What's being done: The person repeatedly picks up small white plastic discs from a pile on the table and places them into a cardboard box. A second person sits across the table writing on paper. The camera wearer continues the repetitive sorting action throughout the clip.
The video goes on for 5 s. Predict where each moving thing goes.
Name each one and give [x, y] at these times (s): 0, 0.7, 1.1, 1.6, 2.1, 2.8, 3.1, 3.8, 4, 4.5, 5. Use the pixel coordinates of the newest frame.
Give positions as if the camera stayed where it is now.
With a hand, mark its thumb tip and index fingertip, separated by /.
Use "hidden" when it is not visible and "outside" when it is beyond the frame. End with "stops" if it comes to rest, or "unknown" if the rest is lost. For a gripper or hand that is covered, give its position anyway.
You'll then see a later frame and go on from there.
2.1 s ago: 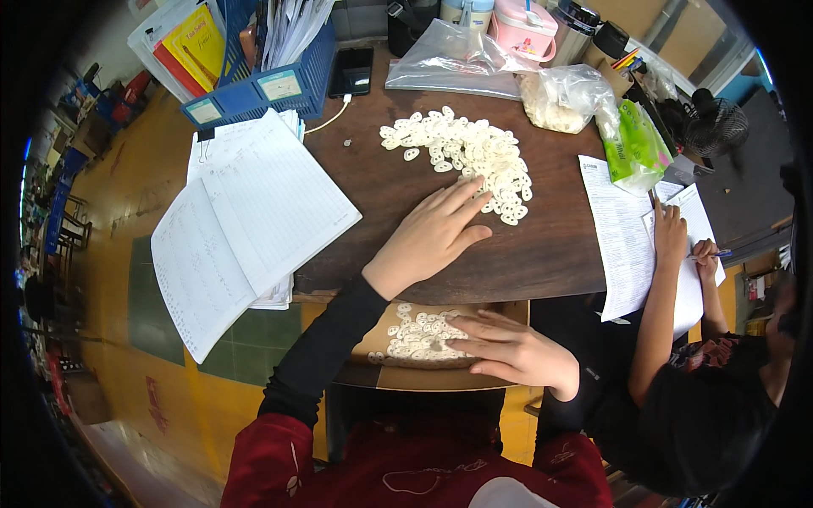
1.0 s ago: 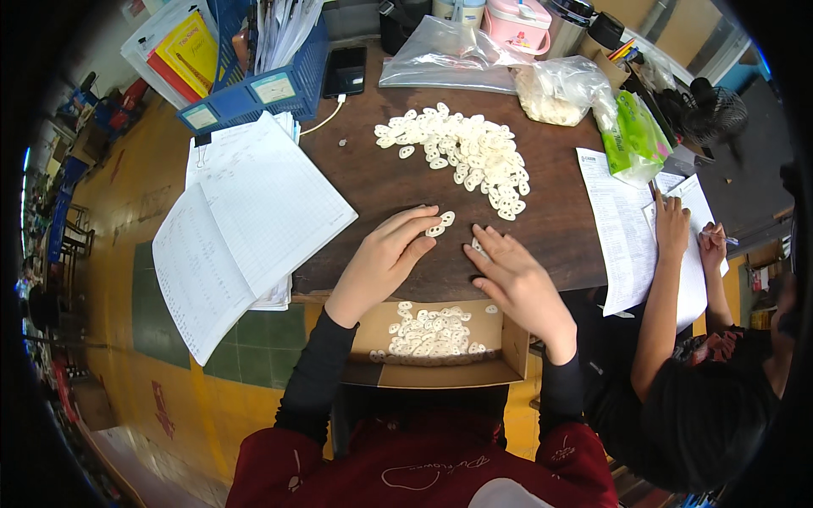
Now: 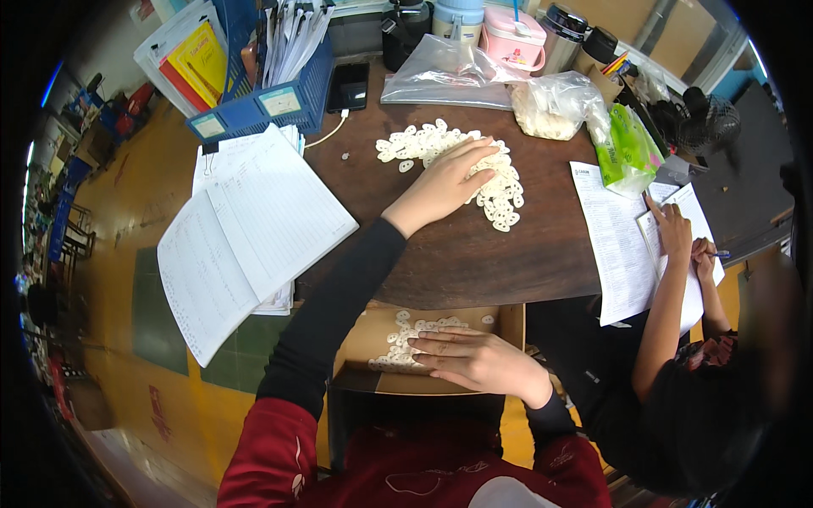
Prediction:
small bunch of white discs: [467, 159] [438, 232] [423, 224] [415, 228] [409, 219] stops
left hand: [491, 177]/[495, 151] [432, 260]/[445, 228] [437, 276]/[452, 252] [418, 270]/[426, 252] [401, 258]/[408, 248] [403, 277]/[405, 264] [399, 263]/[398, 236] [367, 278]/[390, 240] [397, 267]/[401, 237] [428, 294]/[437, 270] [425, 275]/[431, 246]
right hand: [434, 376]/[424, 361] [469, 286]/[463, 255] [471, 302]/[460, 272] [462, 329]/[448, 292] [441, 301]/[428, 265] [429, 305]/[418, 269] [432, 330]/[419, 300] [406, 304]/[392, 260] [413, 337]/[397, 297] [456, 295]/[445, 254] [463, 309]/[452, 275]

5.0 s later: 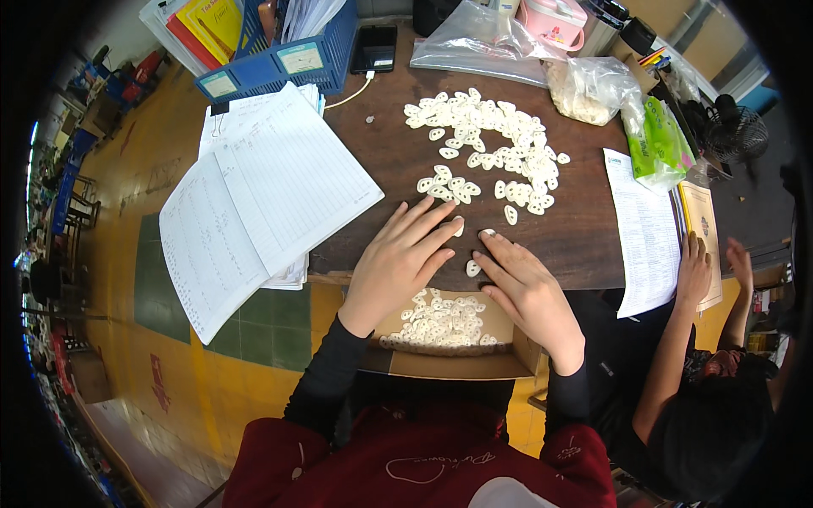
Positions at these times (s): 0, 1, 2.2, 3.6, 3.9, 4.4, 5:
white oval plastic disc: hidden hidden hidden hidden hidden [476, 188] [463, 201]
small bunch of white discs: [447, 185] [454, 193] [461, 196] [461, 228] hidden hidden hidden
left hand: [451, 252]/[458, 221] [458, 234]/[463, 202] [404, 201]/[419, 200] [427, 184]/[455, 176] [457, 182]/[451, 146] [466, 225]/[471, 182] [445, 239]/[451, 205]
right hand: [487, 292]/[479, 255] [482, 347]/[464, 310] [442, 279]/[431, 232] [467, 260]/[465, 215] [452, 322]/[442, 283] [485, 341]/[474, 305] [477, 299]/[465, 262]

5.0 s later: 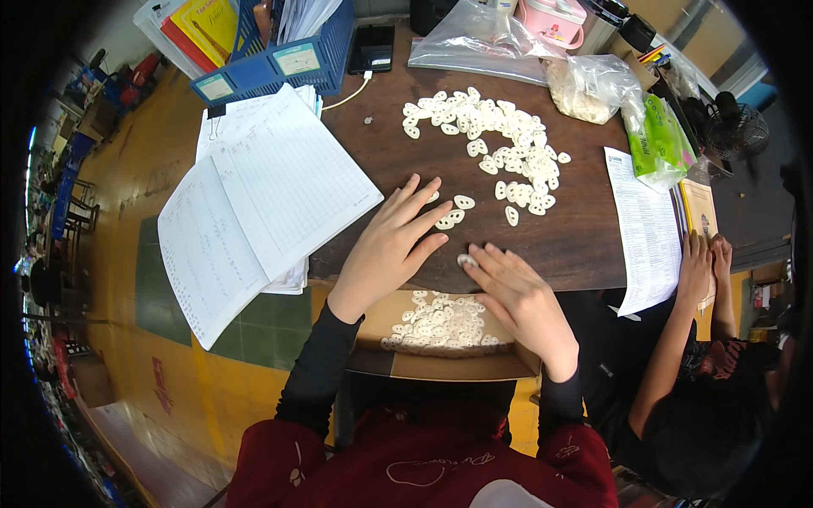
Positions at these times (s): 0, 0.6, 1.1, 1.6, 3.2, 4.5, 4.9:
left hand: [445, 241]/[451, 206] [434, 220]/[440, 186] [394, 197]/[426, 175] [494, 205]/[492, 167] [448, 224]/[451, 194] [482, 203]/[481, 162] [451, 209]/[456, 160]
right hand: [478, 300]/[466, 263] [438, 285]/[429, 244] [447, 249]/[443, 207] [460, 374]/[448, 342] [463, 267]/[470, 219] [482, 379]/[469, 329] [449, 269]/[449, 219]

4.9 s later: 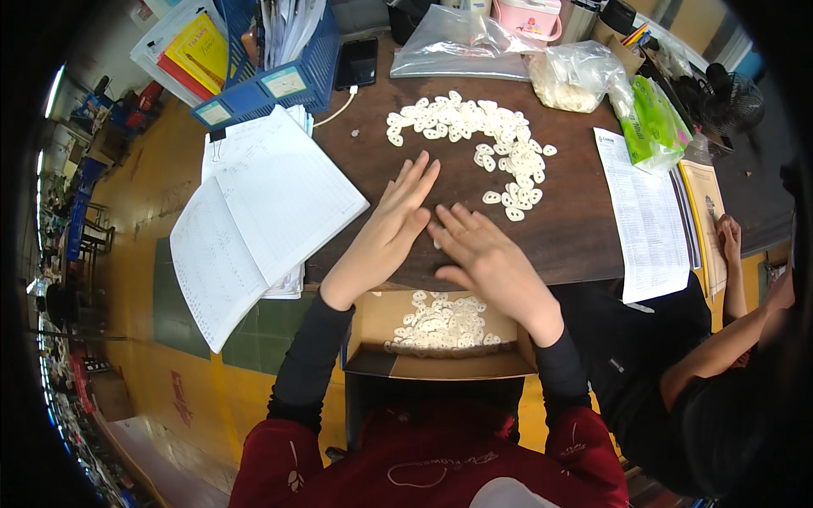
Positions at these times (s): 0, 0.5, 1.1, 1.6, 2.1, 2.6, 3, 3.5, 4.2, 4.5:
small bunch of white discs: hidden [427, 131] [450, 215] [442, 211] [437, 206] [444, 206] [438, 202] [448, 203] [448, 203] [457, 203]
left hand: [431, 210]/[437, 163] [465, 156]/[451, 124] [439, 247]/[458, 204] [432, 233]/[443, 213] [427, 228]/[436, 215] [443, 254]/[443, 217] [439, 274]/[432, 229] [428, 225]/[429, 194] [407, 235]/[419, 207] [452, 229]/[457, 205]
right hand: [439, 269]/[436, 221] [477, 378]/[462, 331] [472, 272]/[464, 228] [476, 349]/[460, 305] [456, 283]/[448, 241] [465, 343]/[453, 315] [445, 258]/[439, 223] [432, 284]/[423, 248] [430, 303]/[420, 264] [462, 330]/[444, 292]

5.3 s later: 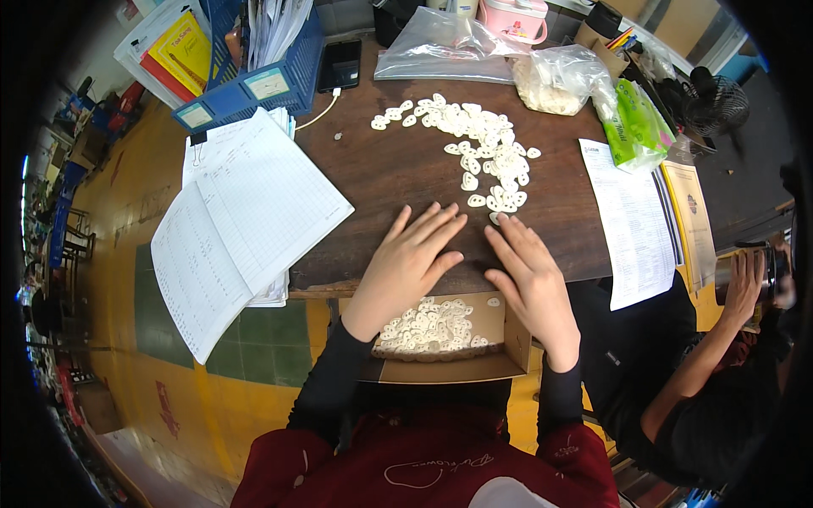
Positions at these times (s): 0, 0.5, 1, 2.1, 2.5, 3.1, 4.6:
left hand: [459, 259]/[461, 216] [430, 234]/[431, 201] [467, 225]/[468, 192] [481, 213]/[480, 164] [450, 263]/[465, 219] [443, 201]/[444, 160] [428, 218]/[433, 176]
right hand: [487, 275]/[488, 231] [477, 268]/[475, 227] [444, 350]/[432, 311] [456, 365]/[448, 333] [474, 337]/[467, 303] [450, 347]/[435, 305] [433, 255]/[432, 211]

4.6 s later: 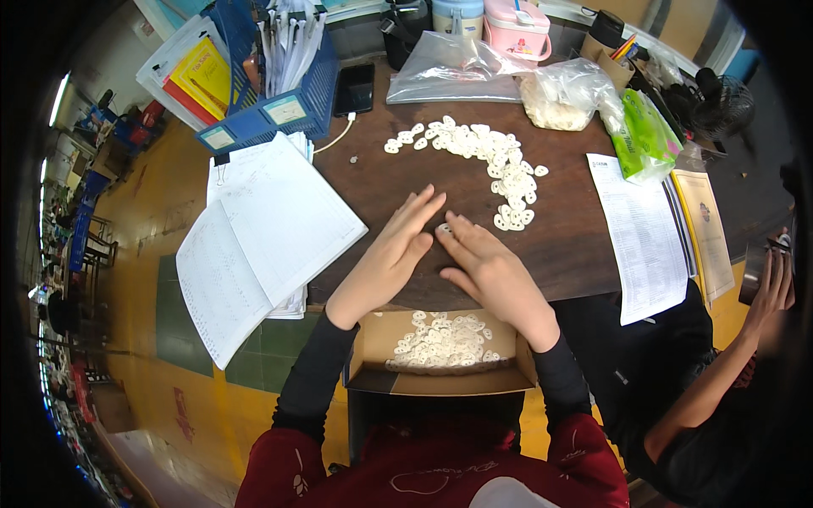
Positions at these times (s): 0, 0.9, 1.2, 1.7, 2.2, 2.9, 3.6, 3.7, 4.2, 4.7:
white oval plastic disc: hidden hidden hidden [438, 214] [438, 214] [438, 214] [438, 214] [438, 214] [452, 217] [457, 247]
small bunch of white discs: [451, 141] [442, 217] [444, 224] [437, 218] [437, 215] [423, 214] [431, 244] [424, 242] hidden hidden
left hand: [437, 237]/[443, 197] [455, 266]/[469, 220] [440, 255]/[450, 218] [446, 263]/[449, 240] [417, 235]/[428, 225] [426, 240]/[433, 229] [412, 229]/[435, 231] [390, 213]/[418, 209] [457, 252]/[456, 217] [460, 273]/[471, 227]
right hand: [444, 272]/[443, 230] [496, 315]/[488, 286] [464, 283]/[455, 247] [479, 360]/[455, 334] [450, 287]/[442, 260] [447, 259]/[442, 230] [461, 306]/[449, 274] [440, 281]/[428, 248] [490, 336]/[473, 301] [499, 291]/[498, 257]

